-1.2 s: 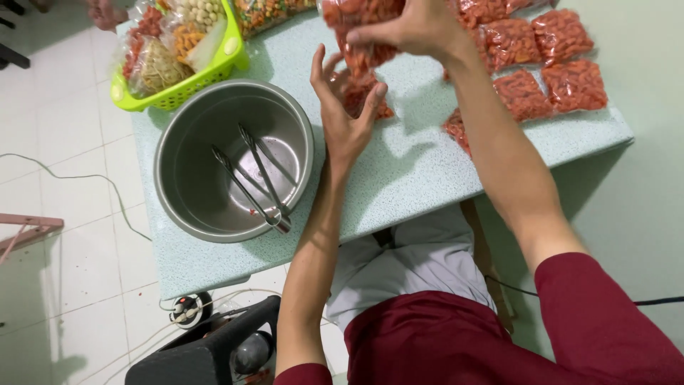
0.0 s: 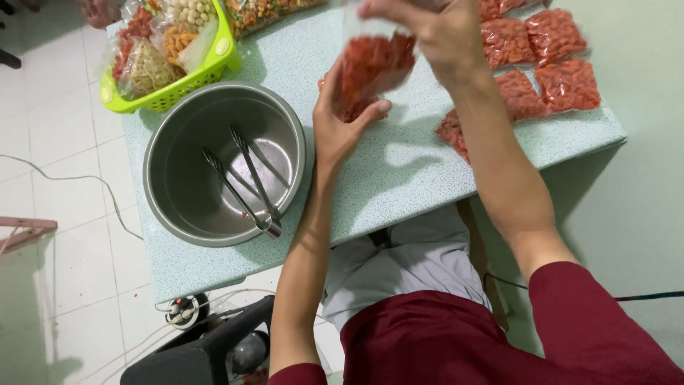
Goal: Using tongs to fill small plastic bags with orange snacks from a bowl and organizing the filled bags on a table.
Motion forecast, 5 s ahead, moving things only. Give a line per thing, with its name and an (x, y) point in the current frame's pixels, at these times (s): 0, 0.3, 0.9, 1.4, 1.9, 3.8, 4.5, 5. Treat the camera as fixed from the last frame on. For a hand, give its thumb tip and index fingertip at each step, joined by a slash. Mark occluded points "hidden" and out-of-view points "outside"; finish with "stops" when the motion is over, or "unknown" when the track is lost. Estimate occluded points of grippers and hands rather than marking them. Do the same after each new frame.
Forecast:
clear bag of orange snacks: (376, 64) (371, 66) (361, 68) (363, 70) (362, 78) (371, 75) (359, 68) (352, 41)
left hand: (384, 101)/(346, 56) (398, 104)/(326, 43) (395, 101)/(333, 40) (390, 91)/(358, 51) (391, 98)/(366, 67) (381, 97)/(360, 64) (370, 99)/(300, 41) (347, 73)/(331, 53)

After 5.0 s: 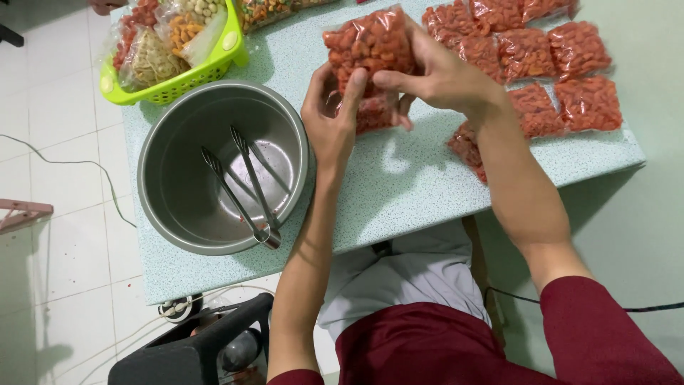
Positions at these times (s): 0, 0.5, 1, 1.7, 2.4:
clear bag of orange snacks: (369, 48) (365, 82) (363, 86) (348, 87) (348, 87)
clear bag of orange snacks: (477, 57) (477, 59) (478, 60) (415, 95) (393, 99)
left hand: (361, 81)/(345, 57) (353, 87)/(320, 62) (385, 130)/(366, 62) (421, 116)/(405, 84) (411, 122)/(397, 74)
right hand: (374, 83)/(365, 25) (404, 63)/(419, 39) (466, 99)/(484, 41) (406, 120)/(415, 53) (396, 56)/(406, 23)

